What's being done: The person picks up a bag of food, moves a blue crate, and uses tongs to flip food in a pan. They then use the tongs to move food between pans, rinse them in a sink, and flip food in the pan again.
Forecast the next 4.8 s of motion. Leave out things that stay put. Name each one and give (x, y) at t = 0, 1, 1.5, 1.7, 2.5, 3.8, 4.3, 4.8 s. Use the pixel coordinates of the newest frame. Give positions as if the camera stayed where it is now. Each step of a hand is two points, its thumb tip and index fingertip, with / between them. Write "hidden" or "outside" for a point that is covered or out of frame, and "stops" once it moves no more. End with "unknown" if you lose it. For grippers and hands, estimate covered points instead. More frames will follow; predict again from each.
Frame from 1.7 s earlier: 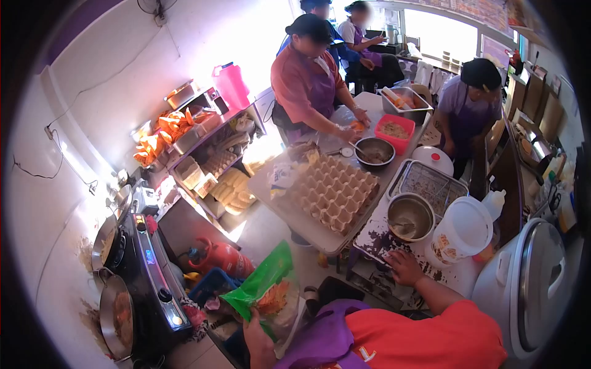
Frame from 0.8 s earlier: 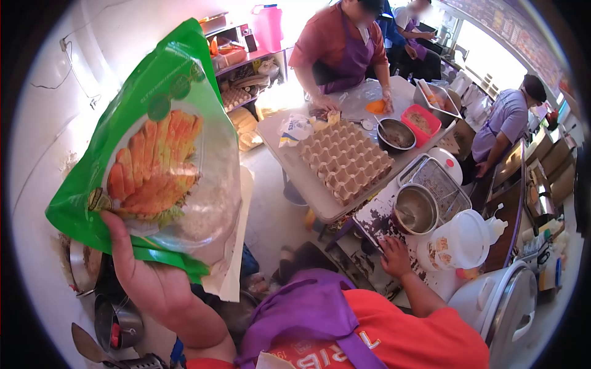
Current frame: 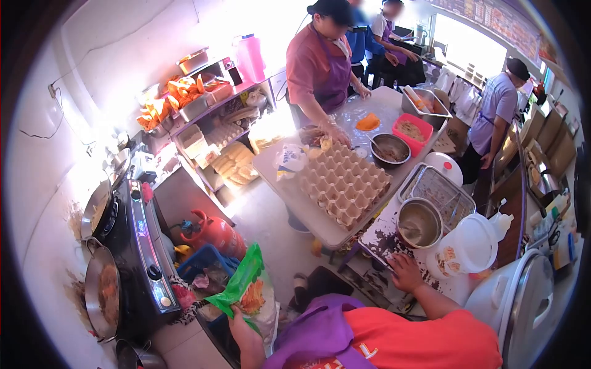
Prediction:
green plastic food bag: (248, 293) (255, 298) (294, 286) (317, 293) (290, 286) (210, 306) stops
left hand: (232, 305)/(235, 297) (238, 308)/(240, 301) (277, 301)/(281, 295) (292, 302)/(297, 298) (284, 297)/(289, 292) (292, 330)/(300, 331) (282, 292)/(297, 294) (318, 253)/(333, 262)
right hand: (394, 276)/(390, 260) (396, 277)/(390, 260) (396, 277)/(390, 261) (396, 277)/(391, 261) (395, 275)/(388, 260) (394, 276)/(389, 258) (357, 288)/(356, 273) (323, 262)/(314, 265)

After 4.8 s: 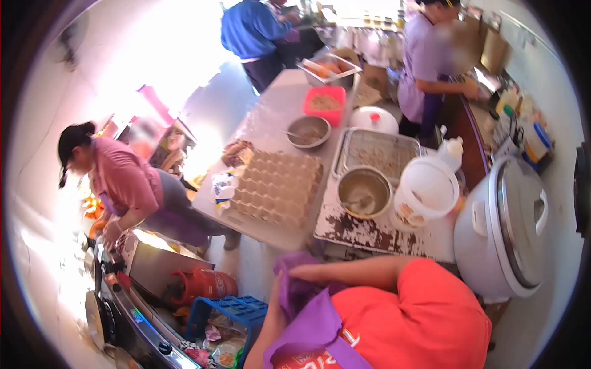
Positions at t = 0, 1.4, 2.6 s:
left hand: (278, 269)/(297, 269) (259, 319)/(249, 316) outside/(253, 367)
right hand: (283, 276)/(280, 281) (323, 257)/(315, 255) (343, 252)/(336, 248)

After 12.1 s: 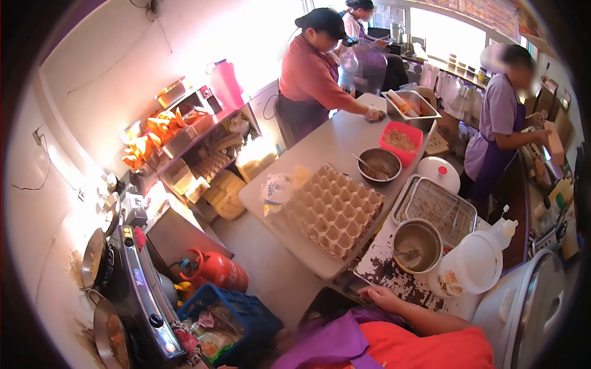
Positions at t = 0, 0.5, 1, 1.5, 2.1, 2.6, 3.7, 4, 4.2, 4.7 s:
right hand: (365, 297)/(358, 294) (377, 291)/(369, 280) stops

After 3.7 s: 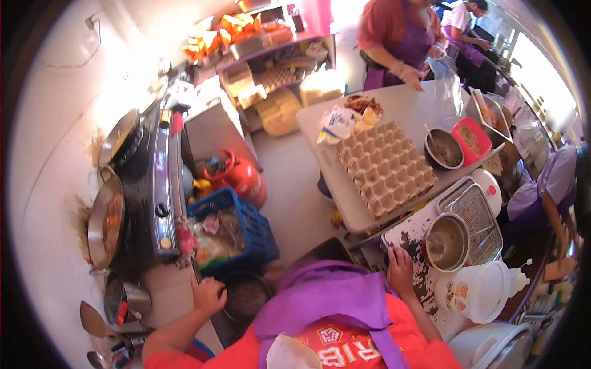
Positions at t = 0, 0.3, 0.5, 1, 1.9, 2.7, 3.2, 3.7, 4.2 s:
right hand: (393, 265)/(392, 249) (393, 265)/(391, 248) (392, 265)/(390, 248) (393, 263)/(391, 249) (394, 265)/(392, 250) (393, 263)/(391, 250) (386, 257)/(385, 246) (388, 256)/(385, 246) (387, 252)/(383, 243)

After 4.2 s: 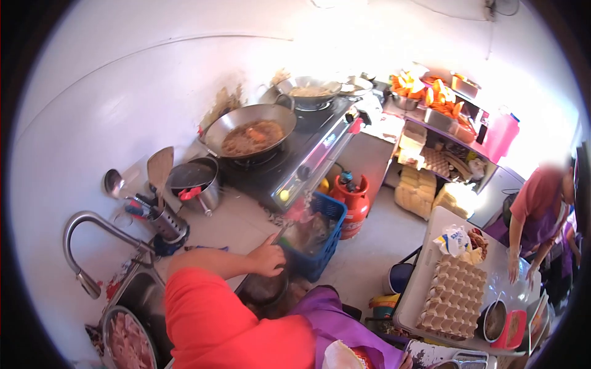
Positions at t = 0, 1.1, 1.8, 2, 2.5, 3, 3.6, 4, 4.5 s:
red-handled metal tongs: (193, 192) (193, 192) (193, 192) (195, 181) (198, 188) (215, 194) (239, 186) (277, 134) (280, 126)
wide brownish spatula: (160, 168) (160, 168) (160, 168) (160, 168) (160, 168) (160, 168) (130, 185) (135, 178) (138, 177)
left hand: (281, 271)/(281, 264) (256, 254)/(245, 234) (199, 189)/(187, 176) (204, 189)/(194, 171) (221, 202)/(207, 184) (171, 210)/(153, 205) (144, 202)/(137, 203) (148, 197)/(141, 199) (151, 196)/(143, 197)
right hand: (405, 353)/(410, 345) (258, 222)/(247, 204) (225, 184)/(219, 172) (228, 182)/(222, 175) (210, 178)/(200, 188) (222, 176)/(211, 190) (256, 181)/(236, 179) (285, 131)/(284, 120) (301, 130)/(294, 113)

